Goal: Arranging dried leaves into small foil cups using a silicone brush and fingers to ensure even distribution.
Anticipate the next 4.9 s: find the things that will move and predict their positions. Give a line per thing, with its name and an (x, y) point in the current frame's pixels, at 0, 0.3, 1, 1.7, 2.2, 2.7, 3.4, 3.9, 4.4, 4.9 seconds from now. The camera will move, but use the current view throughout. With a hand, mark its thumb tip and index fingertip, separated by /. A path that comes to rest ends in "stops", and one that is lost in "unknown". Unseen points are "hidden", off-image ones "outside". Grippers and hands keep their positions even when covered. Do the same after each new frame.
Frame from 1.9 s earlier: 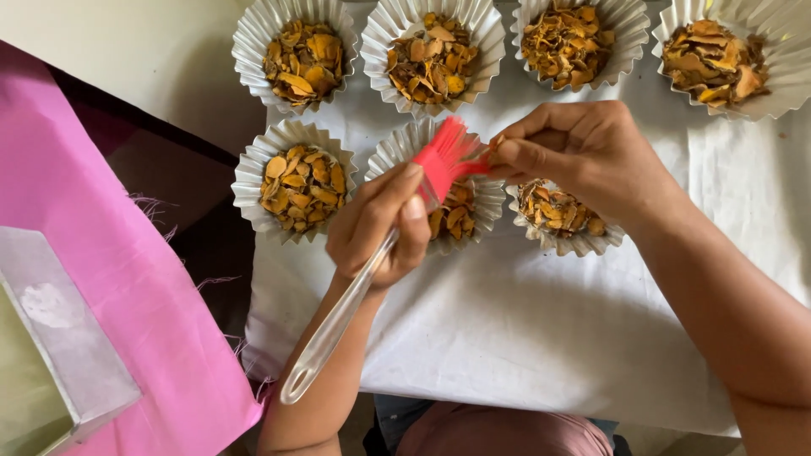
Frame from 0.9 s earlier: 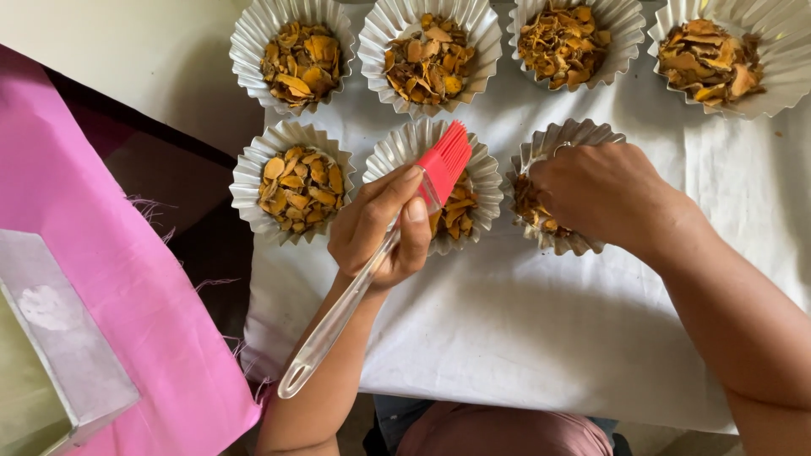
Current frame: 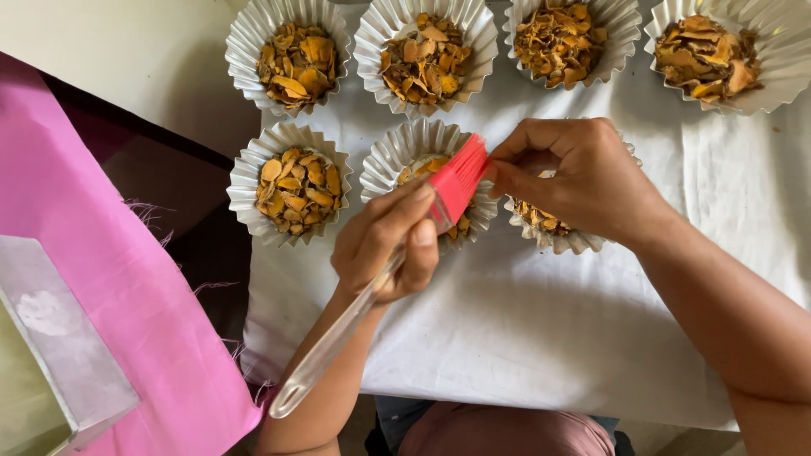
red silicone brush with clear handle: (383, 275) (353, 256) (363, 260) (367, 262) (383, 265) (383, 264) (382, 264) (404, 287) (395, 273) (363, 259)
dried orange slice: (489, 165) (459, 176) hidden hidden hidden hidden hidden hidden hidden hidden
left hand: (421, 223)/(422, 195) (387, 200)/(386, 172) (397, 200)/(395, 172) (406, 203)/(401, 175) (422, 212)/(422, 182) (422, 211)/(422, 181) (422, 213)/(421, 183) (435, 258)/(429, 224) (420, 227)/(421, 199) (390, 207)/(381, 178)
right hand: (488, 178)/(490, 173) (473, 190)/(472, 183) (538, 177)/(554, 174) (590, 189)/(584, 199) (590, 180)/(606, 193) (583, 182)/(594, 193) (587, 172)/(614, 187) (508, 173)/(511, 165) (490, 177)/(501, 174) (495, 163)/(476, 140)

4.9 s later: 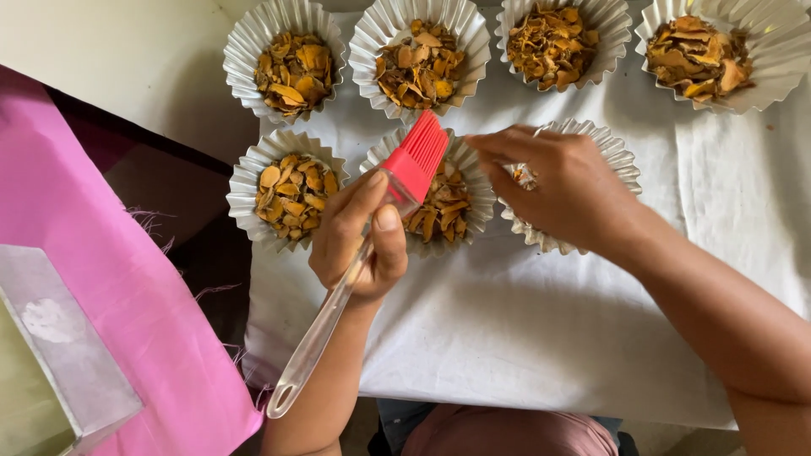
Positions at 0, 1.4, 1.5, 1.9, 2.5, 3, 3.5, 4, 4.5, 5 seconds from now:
red silicone brush with clear handle: (359, 262) (398, 258) (389, 255) (376, 255) (357, 265) (357, 260) (358, 262) (375, 263) (361, 263) (365, 261)
dried orange slice: hidden hidden (502, 166) (493, 151) hidden hidden hidden hidden hidden hidden
dried orange slice: hidden hidden hidden hidden hidden hidden hidden (497, 150) (469, 167) hidden
left hand: (385, 210)/(375, 182) (441, 223)/(443, 192) (428, 210)/(430, 181) (415, 211)/(419, 185) (391, 211)/(384, 180) (387, 210)/(375, 182) (391, 212)/(378, 183) (414, 216)/(413, 190) (388, 210)/(381, 181) (393, 205)/(384, 177)
right hand: (489, 166)/(470, 143) (513, 196)/(497, 178) (510, 193)/(496, 180) (497, 175)/(490, 163) (472, 195)/(453, 172) (573, 193)/(564, 178) (575, 165)/(586, 189) (508, 161)/(495, 152) (484, 179)/(470, 159) (542, 186)/(570, 199)

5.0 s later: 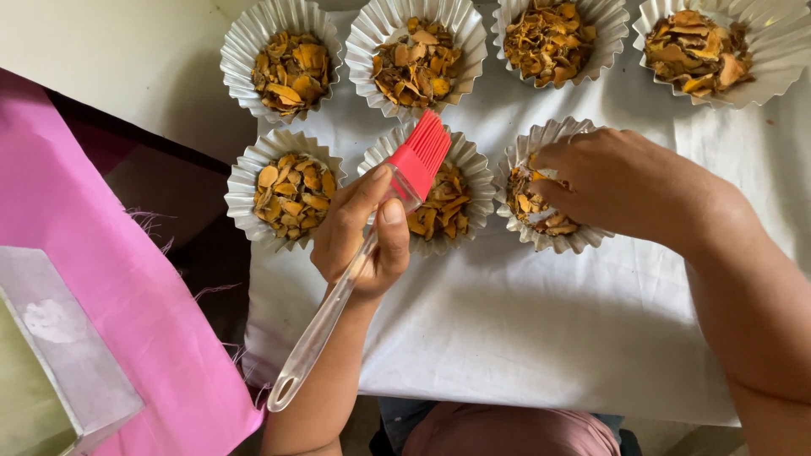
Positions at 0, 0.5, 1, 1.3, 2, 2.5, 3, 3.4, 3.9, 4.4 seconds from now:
red silicone brush with clear handle: (360, 260) (361, 260) (365, 260) (368, 262) (390, 270) (354, 264) (361, 264) (381, 275) (391, 272) (351, 262)
left hand: (388, 203)/(379, 176) (394, 205)/(388, 175) (399, 206)/(389, 178) (402, 209)/(393, 181) (417, 223)/(414, 199) (383, 210)/(372, 181) (395, 210)/(388, 180) (415, 235)/(409, 208) (417, 230)/(414, 204) (382, 208)/(370, 180)
right hand: (538, 183)/(567, 196) (562, 189)/(573, 199) (577, 170)/(583, 185) (567, 159)/(573, 177) (488, 155)/(474, 108) (500, 165)/(485, 141) (552, 183)/(562, 187) (505, 180)/(505, 175) (486, 173)/(480, 171) (490, 151)/(473, 134)

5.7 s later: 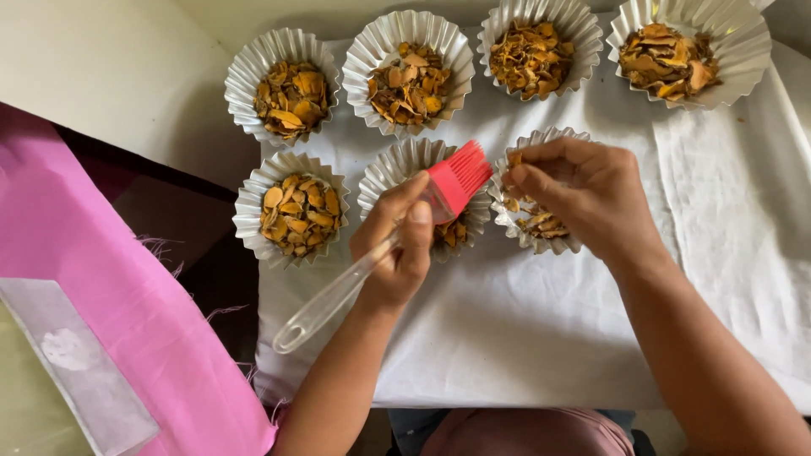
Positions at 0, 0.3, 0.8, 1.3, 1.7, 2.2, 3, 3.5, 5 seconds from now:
red silicone brush with clear handle: (384, 248) (401, 247) (398, 262) (371, 262) (375, 265) (379, 264) (407, 284) (367, 270) (375, 262)
fluted foil cup of dried slices: (424, 200) (424, 200) (424, 200) (424, 200) (424, 200) (424, 200) (424, 200) (424, 199) (429, 225)
dried orange slice: (514, 160) (509, 164) (502, 172) hidden hidden hidden hidden hidden hidden
left hand: (420, 209)/(423, 179) (442, 218)/(437, 183) (435, 225)/(435, 202) (398, 220)/(392, 188) (406, 219)/(400, 191) (411, 215)/(408, 189) (440, 245)/(443, 223) (387, 227)/(382, 196) (407, 214)/(401, 185)
right hand: (513, 178)/(513, 165) (507, 180)/(504, 161) (501, 192)/(501, 169) (470, 204)/(464, 180) (518, 198)/(535, 159) (533, 197)/(528, 184) (513, 192)/(504, 182) (461, 207)/(449, 191) (539, 210)/(542, 208)

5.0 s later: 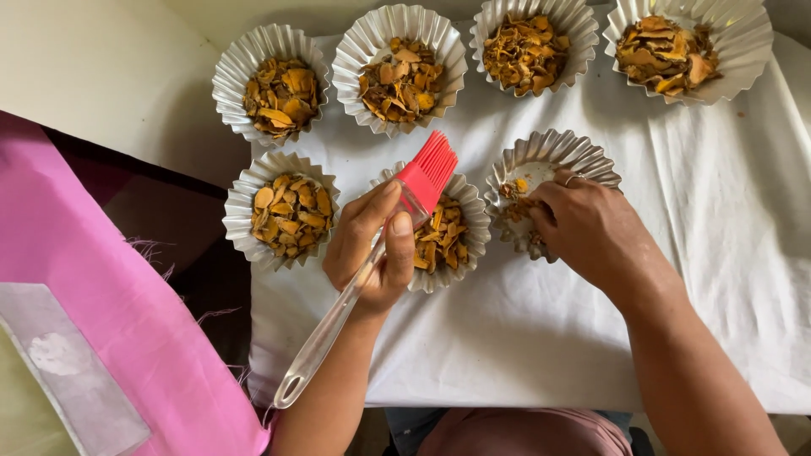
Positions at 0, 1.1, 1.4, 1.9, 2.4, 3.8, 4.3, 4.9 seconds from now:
red silicone brush with clear handle: (366, 267) (400, 289) (348, 289) (337, 276) (332, 273) (352, 268) (360, 264) (345, 244)
dried orange slice: hidden (468, 113) (468, 113) (468, 113) hidden (475, 158) (477, 165) hidden
left hand: (398, 217)/(392, 187) (440, 245)/(444, 223) (391, 243)/(390, 215) (367, 221)/(362, 194) (363, 218)/(352, 191) (389, 214)/(384, 187) (396, 213)/(402, 181) (369, 201)/(373, 169)
right hand: (538, 209)/(541, 207) (511, 183)/(511, 166) (482, 202)/(485, 180) (497, 181)/(495, 156) (471, 114)/(492, 142) (482, 173)/(485, 164) (479, 179)/(481, 140) (486, 196)/(478, 186)

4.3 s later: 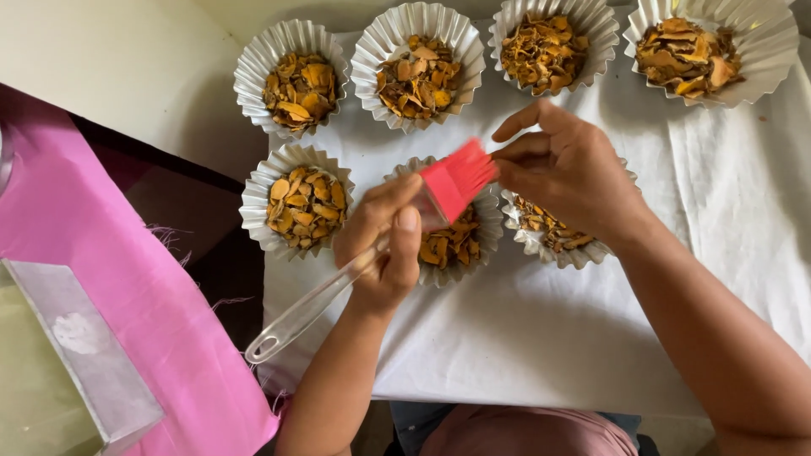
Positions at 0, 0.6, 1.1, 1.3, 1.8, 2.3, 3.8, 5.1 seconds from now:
red silicone brush with clear handle: (373, 255) (358, 235) (355, 222) (356, 222) (370, 242) (377, 243) (359, 257) (369, 267)
left hand: (409, 206)/(416, 175) (383, 194)/(388, 163) (381, 187)/(383, 155) (383, 188)/(385, 156) (398, 216)/(406, 185) (420, 211)/(430, 185) (387, 220)/(382, 189) (390, 223)/(384, 194)
right hand: (491, 176)/(495, 138) (498, 193)/(490, 183) (557, 215)/(571, 224) (582, 204)/(574, 224) (528, 176)/(515, 172) (500, 193)/(487, 192) (518, 160)/(515, 161) (556, 203)/(562, 201)

